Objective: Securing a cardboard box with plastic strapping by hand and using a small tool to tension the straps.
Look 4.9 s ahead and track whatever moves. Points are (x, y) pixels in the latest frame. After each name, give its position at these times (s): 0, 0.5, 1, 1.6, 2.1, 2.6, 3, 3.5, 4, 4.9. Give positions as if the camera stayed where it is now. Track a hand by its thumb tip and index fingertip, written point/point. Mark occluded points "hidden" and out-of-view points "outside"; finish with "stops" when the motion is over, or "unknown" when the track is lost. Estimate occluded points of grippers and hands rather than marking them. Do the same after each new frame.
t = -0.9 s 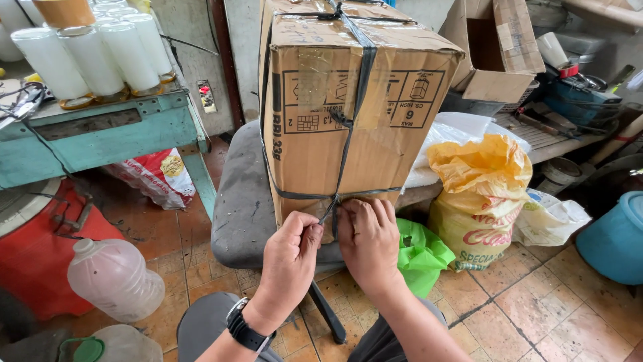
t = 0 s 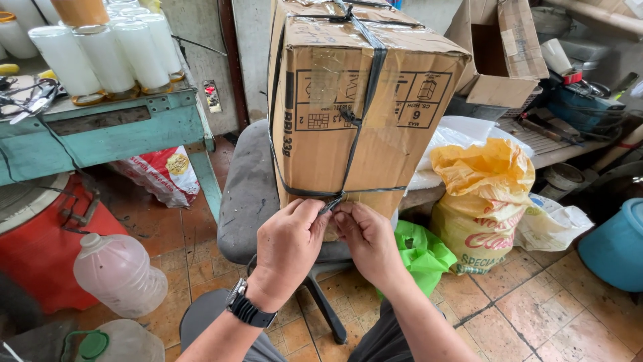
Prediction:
left hand: (328, 210)/(324, 212) (331, 248)/(332, 239) (339, 253)/(340, 244) (344, 260)/(352, 244) (325, 226)/(334, 209) (343, 211)/(347, 206) (340, 214)/(344, 213) (340, 207)/(338, 210) (334, 191)/(342, 195) (334, 187)/(330, 203)
right hand: (340, 213)/(331, 217) (373, 218)/(365, 216) (352, 202)/(353, 206) (341, 202)/(347, 218) (349, 208)/(349, 219) (363, 212)/(352, 210) (364, 205)/(358, 204) (349, 210)/(339, 204) (348, 200)/(343, 215) (349, 199)/(352, 199)

